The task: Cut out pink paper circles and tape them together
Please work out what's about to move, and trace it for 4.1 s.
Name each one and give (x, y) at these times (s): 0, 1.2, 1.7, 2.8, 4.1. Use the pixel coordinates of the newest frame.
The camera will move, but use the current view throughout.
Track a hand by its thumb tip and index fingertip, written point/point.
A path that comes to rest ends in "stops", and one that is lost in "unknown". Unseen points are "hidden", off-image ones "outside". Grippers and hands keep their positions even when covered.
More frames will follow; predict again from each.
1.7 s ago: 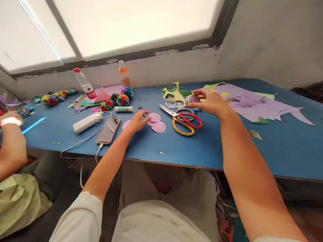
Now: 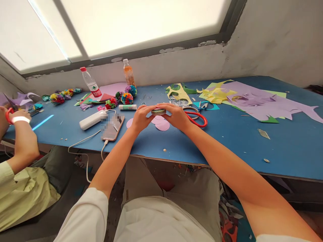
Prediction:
stack of multicolored paper circles: (158, 111) (157, 140) stops
single pink paper circle: hidden (159, 115) (166, 114) (157, 136) (159, 137)
left hand: (155, 114)/(159, 108) (156, 149)/(156, 133) (152, 137)/(149, 127) (155, 144)/(158, 141) (157, 143)/(160, 140)
right hand: (161, 113)/(154, 107) (163, 127)/(160, 116) (165, 118)/(165, 117) (160, 138)/(156, 130) (201, 141)/(184, 138)

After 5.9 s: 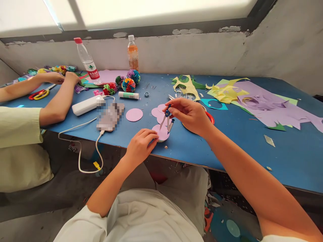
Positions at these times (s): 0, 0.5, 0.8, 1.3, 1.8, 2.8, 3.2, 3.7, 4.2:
single pink paper circle: (161, 132) (161, 132) (162, 132) (161, 131) (161, 132) (145, 131) (156, 131) stops
left hand: (157, 138)/(158, 137) (158, 133)/(158, 132) (163, 127)/(163, 128) (160, 128)/(162, 126) (161, 128)/(163, 127) (142, 129)/(145, 129) (159, 128)/(161, 126) (159, 128)/(161, 129) (159, 128)/(161, 129)
right hand: (168, 108)/(165, 105) (169, 109)/(165, 106) (166, 114)/(159, 108) (164, 120)/(159, 108) (164, 120)/(159, 107) (165, 118)/(165, 105) (163, 120)/(161, 107) stops

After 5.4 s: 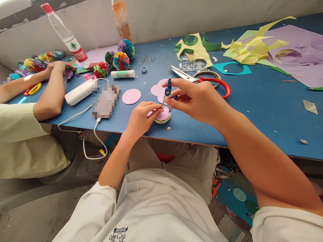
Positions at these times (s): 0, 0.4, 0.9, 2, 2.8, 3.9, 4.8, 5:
single pink paper circle: (156, 113) (156, 113) (155, 114) (135, 127) (152, 86) hidden hidden hidden
bunch of pink paper circles: (159, 89) (159, 89) (159, 89) (159, 89) (159, 89) (168, 96) (154, 88) (157, 92)
blue and silver drawing compass: (168, 93) (168, 93) (169, 93) (167, 93) (196, 56) (246, 101) stops
left hand: (161, 109)/(164, 109) (161, 109)/(164, 109) (160, 110)/(163, 107) (131, 136)/(139, 132) (149, 88)/(155, 90) (168, 102)/(172, 97) (161, 87)/(159, 80) (163, 93)/(162, 82)
right hand: (168, 100)/(159, 86) (168, 100)/(160, 86) (167, 99)/(162, 86) (167, 100)/(162, 86) (190, 66)/(189, 44) (224, 79)/(229, 79) (163, 84)/(156, 78) (166, 84)/(163, 79)

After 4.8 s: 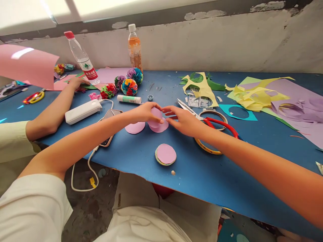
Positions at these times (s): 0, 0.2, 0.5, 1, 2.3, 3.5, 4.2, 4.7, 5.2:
bunch of pink paper circles: (158, 121) (161, 124) (162, 124) (163, 122) (167, 116) (167, 119) (201, 178) (200, 172) (191, 159)
left hand: (165, 122)/(163, 111) (166, 127)/(165, 113) (164, 134)/(159, 116) (163, 135)/(162, 114) (167, 122)/(167, 121) (169, 123)/(168, 123) (201, 208)/(195, 193) (201, 202)/(200, 188) (207, 203)/(196, 174)
right hand: (168, 118)/(160, 110) (170, 118)/(167, 111) (165, 124)/(161, 116) (164, 124)/(159, 111) (166, 118)/(163, 107) (178, 121)/(175, 121) (215, 177)/(209, 179) (214, 169)/(211, 173) (246, 148)/(235, 141)

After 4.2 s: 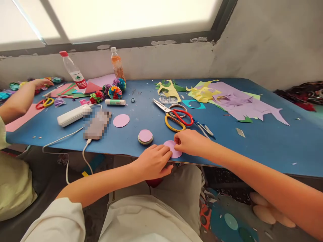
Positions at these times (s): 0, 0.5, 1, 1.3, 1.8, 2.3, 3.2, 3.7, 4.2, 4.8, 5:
bunch of pink paper circles: (173, 149) (171, 144) (165, 137) stops
blue and silver drawing compass: (204, 129) (204, 129) (205, 129) (206, 130) (174, 124) (174, 126) (190, 134) (189, 135) (174, 125) stops
left hand: (171, 165)/(169, 158) (170, 159)/(171, 154) (176, 162)/(169, 146) (175, 161)/(169, 148) (172, 161)/(169, 144) (171, 158)/(168, 144) (177, 162)/(167, 145) (179, 161)/(168, 145) (176, 161)/(168, 144) stops
right hand: (179, 144)/(177, 147) (178, 139)/(177, 143) (192, 121)/(189, 119) (196, 122)/(197, 122) (169, 119)/(171, 117) (168, 121)/(170, 120) (178, 124)/(177, 123) (178, 122)/(177, 122) (169, 120)/(173, 117) (167, 121)/(171, 118) (169, 119)/(169, 120)

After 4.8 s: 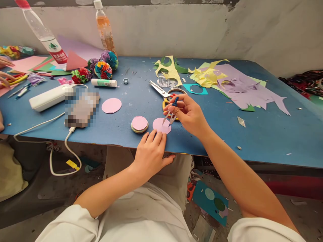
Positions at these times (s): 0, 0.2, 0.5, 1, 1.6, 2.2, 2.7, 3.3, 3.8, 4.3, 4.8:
blue and silver drawing compass: (171, 112) (171, 112) (171, 114) (171, 113) (170, 112) (170, 112) (169, 111) (169, 112) (168, 112) (167, 112) (160, 115)
right hand: (167, 107)/(171, 104) (169, 105)/(169, 105) (174, 100)/(168, 104) (174, 99)/(170, 104) (174, 98)/(168, 102) (173, 97)/(169, 101) (173, 97)/(168, 100) (172, 98)/(167, 101) (171, 97)/(167, 101) (169, 99)/(163, 103) (164, 104)/(162, 111)

